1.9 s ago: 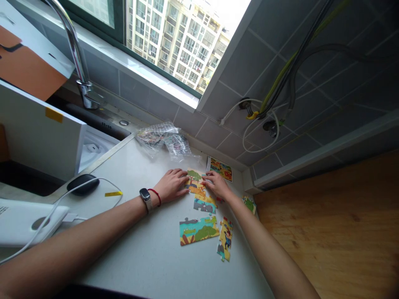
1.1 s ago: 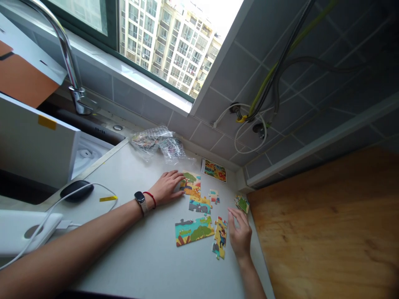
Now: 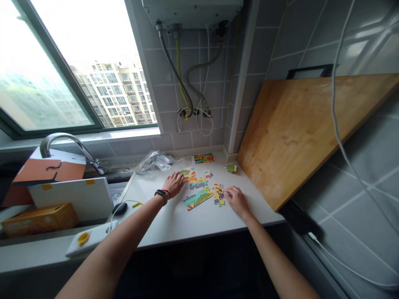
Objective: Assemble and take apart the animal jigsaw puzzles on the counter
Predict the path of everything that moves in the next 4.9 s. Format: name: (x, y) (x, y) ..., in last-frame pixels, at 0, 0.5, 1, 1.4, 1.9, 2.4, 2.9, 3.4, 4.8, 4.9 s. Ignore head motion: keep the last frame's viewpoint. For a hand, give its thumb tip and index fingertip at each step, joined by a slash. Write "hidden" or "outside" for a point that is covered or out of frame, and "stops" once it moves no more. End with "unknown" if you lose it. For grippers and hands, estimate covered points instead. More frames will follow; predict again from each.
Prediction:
left hand: (184, 182)/(185, 176) (189, 209)/(187, 196) (186, 207)/(184, 197) (187, 208)/(184, 198) (189, 205)/(186, 195) (195, 202)/(191, 193) (195, 199)/(191, 191) (195, 200)/(192, 191) (195, 198)/(196, 190) (195, 198)/(196, 190)
right hand: (226, 191)/(223, 193) (224, 192)/(220, 192) (202, 189)/(198, 187) (202, 203)/(198, 192) (202, 201)/(201, 191) (208, 199)/(205, 189) (208, 198)/(206, 188) (209, 198)/(206, 188) (207, 195)/(202, 190) (207, 195)/(202, 190)

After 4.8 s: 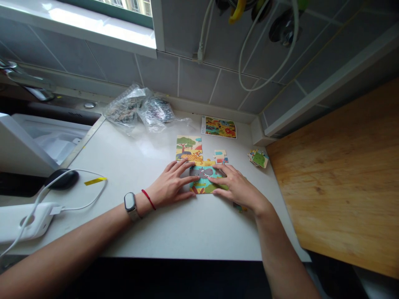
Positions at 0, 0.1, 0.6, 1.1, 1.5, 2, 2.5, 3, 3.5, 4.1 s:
green treetop puzzle piece: (259, 159) (259, 159) (259, 159) (259, 159) (259, 156) (258, 156) (258, 158) (261, 151) (211, 166) (224, 162)
left hand: (194, 193)/(199, 179) (194, 193)/(199, 179) (194, 194)/(199, 175) (193, 187)/(198, 168) (171, 159)/(173, 158) (181, 171)/(187, 164) (205, 183)/(204, 161) (210, 160)/(206, 149) (210, 171)/(208, 158) (226, 171)/(224, 161)
right hand: (213, 191)/(207, 180) (213, 191)/(207, 180) (212, 190)/(206, 180) (218, 173)/(216, 177) (251, 152)/(256, 147) (250, 157)/(257, 150) (254, 160)/(258, 151) (259, 156)/(264, 145) (213, 175)/(211, 155) (242, 154)/(243, 142)

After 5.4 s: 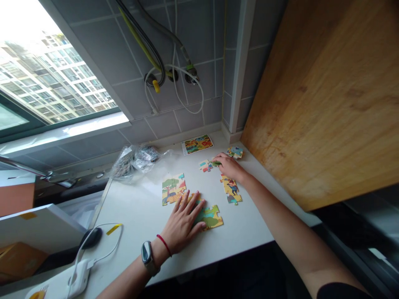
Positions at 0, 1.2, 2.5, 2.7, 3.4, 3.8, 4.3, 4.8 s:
crocodile and bush puzzle section: (208, 219) (200, 225) stops
yellow and red animal puzzle piece: (226, 179) (226, 179) (227, 180) (227, 179) (225, 175) (205, 181) (194, 188) (192, 191)
left hand: (203, 222)/(205, 199) (194, 169)/(196, 167) (171, 184)/(176, 182) (171, 184)/(176, 182) (172, 184)/(176, 183) (174, 186)/(177, 184) (175, 187)/(180, 186) (179, 193)/(185, 192)
right hand: (222, 165)/(210, 162) (230, 157)/(236, 142) (232, 194)/(227, 178) (231, 192)/(225, 177) (222, 171)/(219, 171) (200, 176)/(201, 173) (191, 184)/(190, 180) (189, 187)/(185, 184)

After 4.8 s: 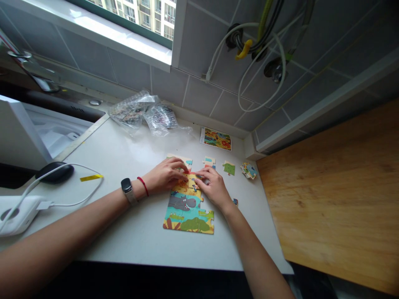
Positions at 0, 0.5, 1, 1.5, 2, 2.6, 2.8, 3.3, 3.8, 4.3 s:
left hand: (181, 178)/(188, 182) (183, 179)/(188, 183) (183, 175)/(190, 176) (178, 175)/(189, 177) (181, 179)/(188, 183) (175, 174)/(188, 176) (173, 171)/(187, 173) (178, 181)/(184, 176) (177, 176)/(182, 176) (178, 177)/(182, 176)
right hand: (195, 179)/(192, 173) (195, 180)/(194, 174) (194, 192)/(192, 175) (194, 191)/(190, 182) (201, 190)/(195, 176) (202, 186)/(201, 181) (199, 190)/(199, 185) (179, 220)/(179, 200) (168, 231)/(172, 205) (168, 227)/(172, 204)

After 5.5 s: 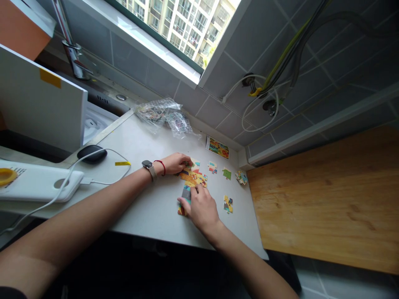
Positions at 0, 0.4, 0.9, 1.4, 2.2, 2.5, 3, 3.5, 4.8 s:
yellow and red animal puzzle piece: (201, 179) (201, 179) (201, 179) (201, 179) (202, 180) (203, 180) (203, 179) (209, 173) (208, 172)
left hand: (183, 165)/(191, 167) (184, 165)/(191, 168) (189, 173)/(192, 172) (187, 173)/(192, 173) (188, 178)/(193, 175) stops
right hand: (181, 198)/(189, 190) (186, 186)/(189, 190) (186, 186)/(186, 179) (186, 186)/(185, 178) (203, 187)/(201, 173) (203, 186)/(200, 173) (203, 187)/(201, 170) (205, 180)/(204, 176) (186, 189)/(191, 185)

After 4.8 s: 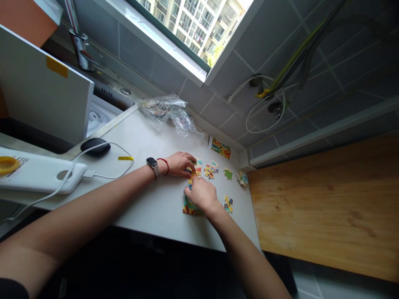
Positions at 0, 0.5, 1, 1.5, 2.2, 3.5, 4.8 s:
right hand: (188, 187)/(192, 184) (187, 187)/(191, 178) (190, 188)/(191, 177) (195, 188)/(192, 180) (198, 185)/(195, 180) (205, 186)/(198, 180) (201, 173)/(202, 175)

